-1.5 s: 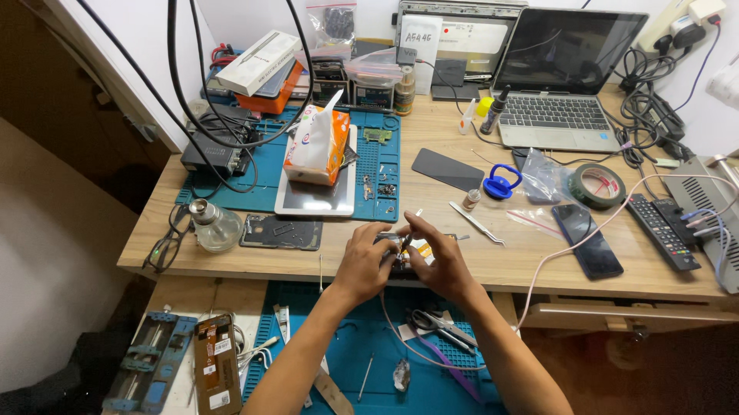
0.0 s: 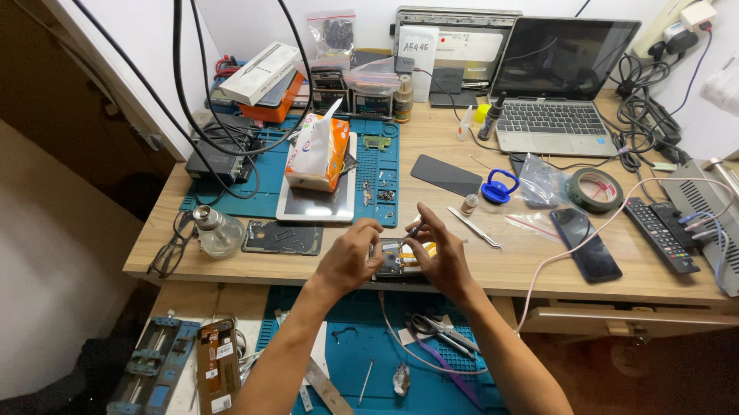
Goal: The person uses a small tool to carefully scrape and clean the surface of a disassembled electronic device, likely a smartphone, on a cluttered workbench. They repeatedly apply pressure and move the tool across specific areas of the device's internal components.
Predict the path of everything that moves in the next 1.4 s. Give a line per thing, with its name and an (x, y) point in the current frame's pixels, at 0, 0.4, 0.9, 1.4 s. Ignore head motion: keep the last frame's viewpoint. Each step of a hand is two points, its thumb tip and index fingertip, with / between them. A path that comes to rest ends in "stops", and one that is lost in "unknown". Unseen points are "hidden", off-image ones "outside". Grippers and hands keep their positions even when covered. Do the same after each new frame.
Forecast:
left hand: (376, 244)/(376, 250) (316, 240)/(320, 239) (287, 236)/(286, 236) (326, 242)/(322, 229)
right hand: (407, 241)/(420, 203) (405, 233)/(415, 198) (399, 235)/(397, 199) (397, 229)/(402, 196)

